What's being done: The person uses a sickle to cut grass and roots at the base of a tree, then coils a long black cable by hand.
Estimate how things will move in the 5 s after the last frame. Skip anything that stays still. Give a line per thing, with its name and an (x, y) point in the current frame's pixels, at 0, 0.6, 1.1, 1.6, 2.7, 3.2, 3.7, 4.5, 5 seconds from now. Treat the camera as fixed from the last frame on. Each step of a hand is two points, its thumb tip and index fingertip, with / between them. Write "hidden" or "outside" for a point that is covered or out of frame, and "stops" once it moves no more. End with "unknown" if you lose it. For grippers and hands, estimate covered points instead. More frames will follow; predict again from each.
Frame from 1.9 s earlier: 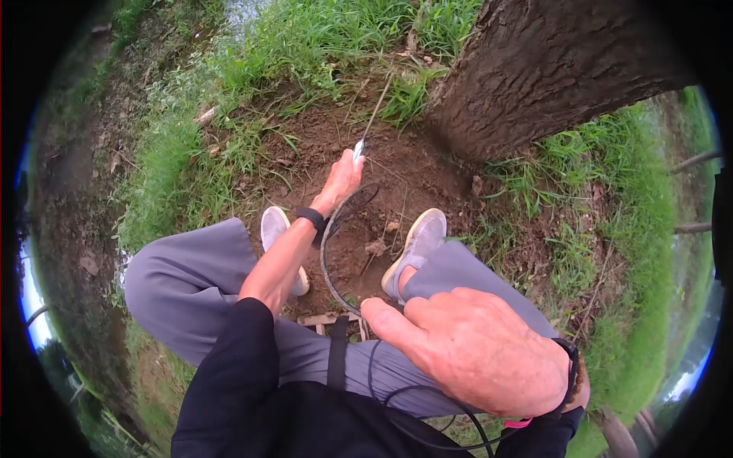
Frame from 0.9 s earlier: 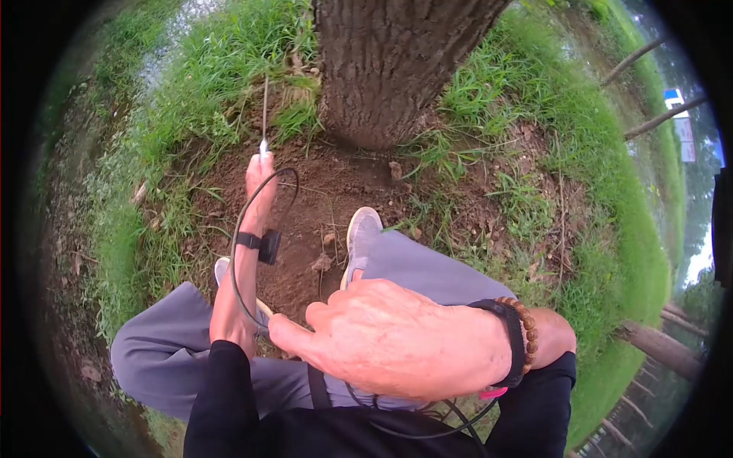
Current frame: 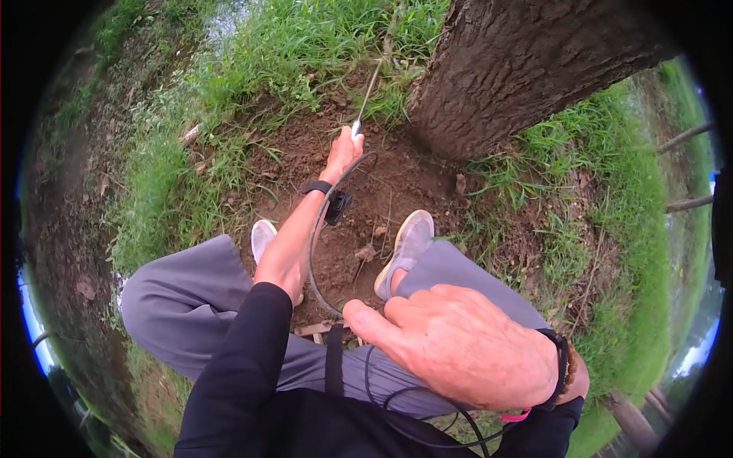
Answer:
white-handled sickle: (364, 106) (342, 117) (342, 155) (322, 145) (354, 143) (374, 153) (374, 115) (352, 133) (372, 121)
long black cable: (313, 278) (310, 288) (309, 302) (302, 313) (337, 340) (317, 338) (286, 296) (313, 311) (310, 317)
short brown piece of root: hidden hidden hidden (363, 73) (423, 70) (434, 70) (424, 47) (412, 64) (425, 62)
left hand: (360, 136)/(351, 137) (339, 149)/(337, 160) (334, 188)/(328, 192) (298, 184)/(314, 203) (321, 185)/(330, 206) (349, 196)/(355, 218) (353, 153)/(359, 180) (333, 169)/(335, 194) (355, 159)/(354, 184)
right hand: (407, 343)/(380, 317) (411, 347)/(383, 324) (403, 349)/(382, 331) (397, 348)/(374, 332) (430, 369)/(406, 356) (398, 366)/(377, 353) (369, 328)/(342, 309) (401, 342)/(381, 326) (392, 347)/(370, 327)

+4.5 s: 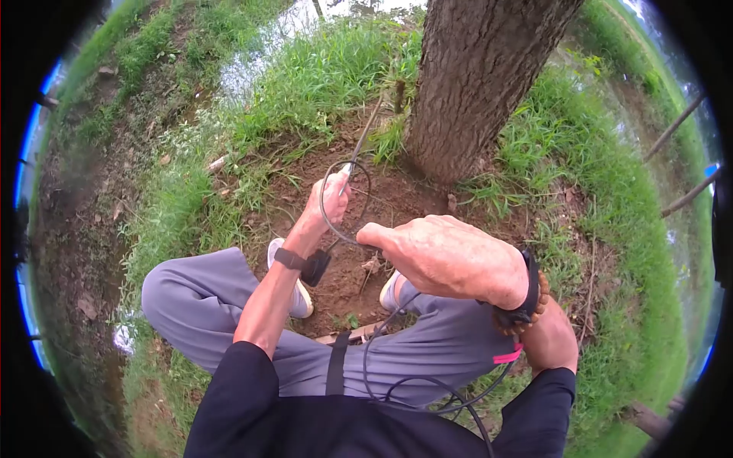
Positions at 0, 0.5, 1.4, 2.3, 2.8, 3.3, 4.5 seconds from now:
white-handled sickle: (359, 145) (373, 136) (360, 161) (335, 169) (344, 145) (338, 181) (356, 119)
long black cable: (331, 227) (329, 234) (336, 245) (383, 217) (389, 210) (373, 224) (366, 212)
left hand: (345, 172)/(346, 193) (361, 164)/(361, 185) (336, 188)/(344, 209) (330, 191)/(327, 200) (344, 163)/(337, 166) (336, 206)/(328, 208) (358, 145)/(351, 148)
right hand: (397, 256)/(380, 241) (390, 262)/(372, 244) (405, 276)/(389, 260) (430, 239)/(402, 218) (429, 236)/(407, 218) (418, 248)/(397, 224) (428, 250)/(400, 229)

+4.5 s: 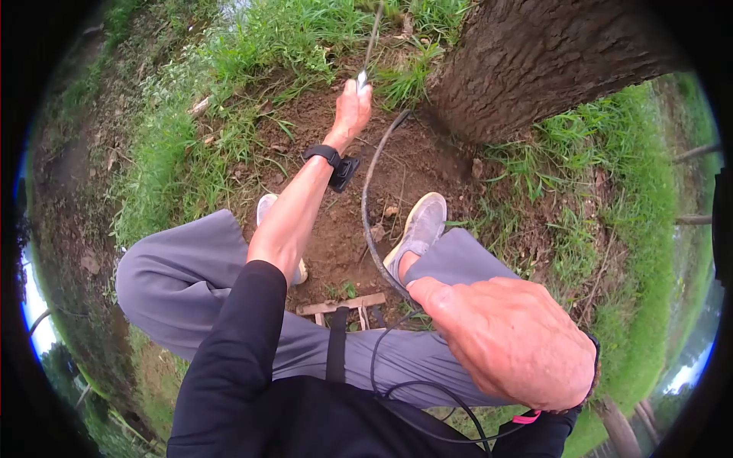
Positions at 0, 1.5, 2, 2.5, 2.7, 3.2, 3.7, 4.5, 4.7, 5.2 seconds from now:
white-handled sickle: (369, 55) (358, 104) (359, 110) (351, 52) (363, 91) (365, 60) (347, 53) (357, 81) (344, 78) (342, 94)
long black cable: (373, 252) (369, 262) (375, 263) (371, 262) (370, 267) (369, 252) (374, 254) (374, 259) (368, 260) (365, 264)
left hand: (369, 88)/(360, 90) (351, 135)/(343, 143) (355, 145)/(348, 150) (355, 87)/(347, 94) (362, 121)/(353, 126) (365, 92)/(355, 95) (350, 82)/(343, 88) (354, 112)/(345, 115) (342, 103)/(333, 111) (339, 120)/(331, 128)
right hand: (457, 327)/(425, 297) (460, 329)/(426, 298) (455, 326)/(419, 295) (447, 329)/(450, 319) (448, 329)/(451, 317) (451, 328)/(445, 312) (457, 329)/(429, 304) (456, 327)/(431, 298) (456, 332)/(429, 305) (457, 333)/(424, 305)

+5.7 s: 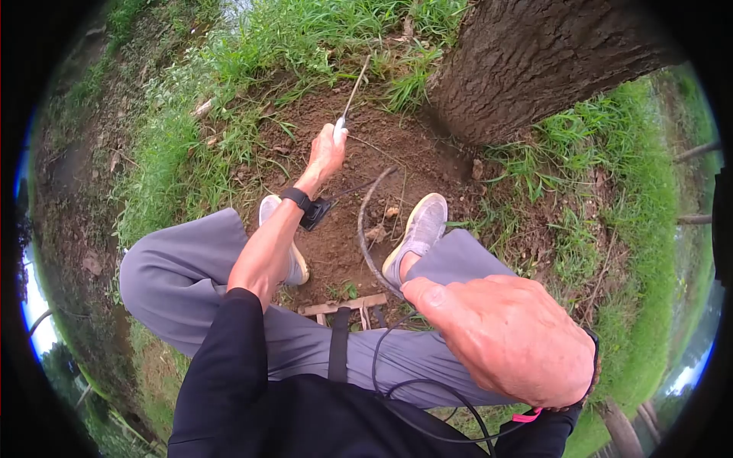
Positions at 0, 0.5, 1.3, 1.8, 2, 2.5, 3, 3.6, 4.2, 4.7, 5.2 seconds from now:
white-handled sickle: (349, 101) (358, 100) (370, 185) (411, 228) (411, 224) (417, 222) (421, 214) (417, 210) (403, 204) (365, 142) (390, 79)
long black cable: (368, 259) (383, 256) (439, 364) (440, 360) (439, 353) (424, 345) (414, 335) (424, 323) (388, 329) (371, 332) (359, 298)
left hand: (344, 128)/(335, 133) (357, 127)/(348, 131) (389, 217)/(386, 216) (412, 269)/(408, 270) (407, 266)/(406, 264) (413, 259)/(410, 251) (412, 258)/(407, 242) (403, 251)/(400, 240) (393, 239)/(394, 238) (372, 179)/(368, 187) (387, 102)/(386, 110)
right hand: (456, 325)/(420, 289) (457, 320)/(426, 284) (476, 442)/(500, 398) (474, 414)/(496, 378) (474, 403)/(493, 375) (455, 396)/(474, 368) (448, 384)/(469, 357) (454, 371)/(478, 343) (438, 374)/(439, 355) (436, 383)/(435, 365) (431, 365)/(445, 353)

